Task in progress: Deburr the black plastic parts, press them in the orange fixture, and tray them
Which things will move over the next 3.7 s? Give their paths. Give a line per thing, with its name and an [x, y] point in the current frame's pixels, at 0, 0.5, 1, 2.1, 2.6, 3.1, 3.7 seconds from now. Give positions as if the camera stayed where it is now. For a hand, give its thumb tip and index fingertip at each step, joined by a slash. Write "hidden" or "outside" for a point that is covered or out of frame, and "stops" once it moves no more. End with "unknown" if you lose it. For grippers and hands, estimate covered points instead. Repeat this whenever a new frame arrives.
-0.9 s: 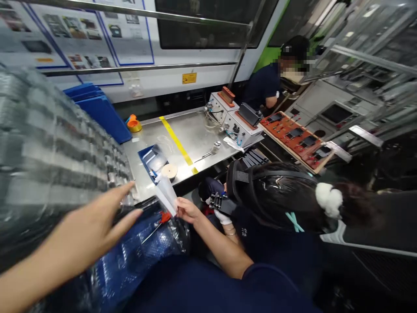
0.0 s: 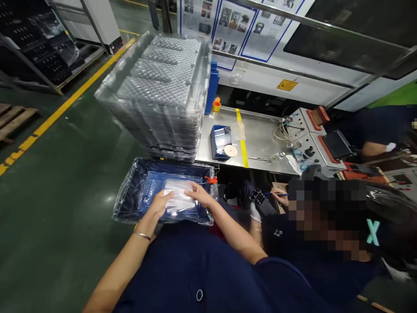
bunch of small clear plastic bags: [179, 197] [86, 234] outside hidden hidden hidden hidden
left hand: [178, 193]/[174, 191] [81, 229]/[86, 228] outside unknown
right hand: [184, 191]/[184, 187] [81, 225]/[95, 220] outside unknown

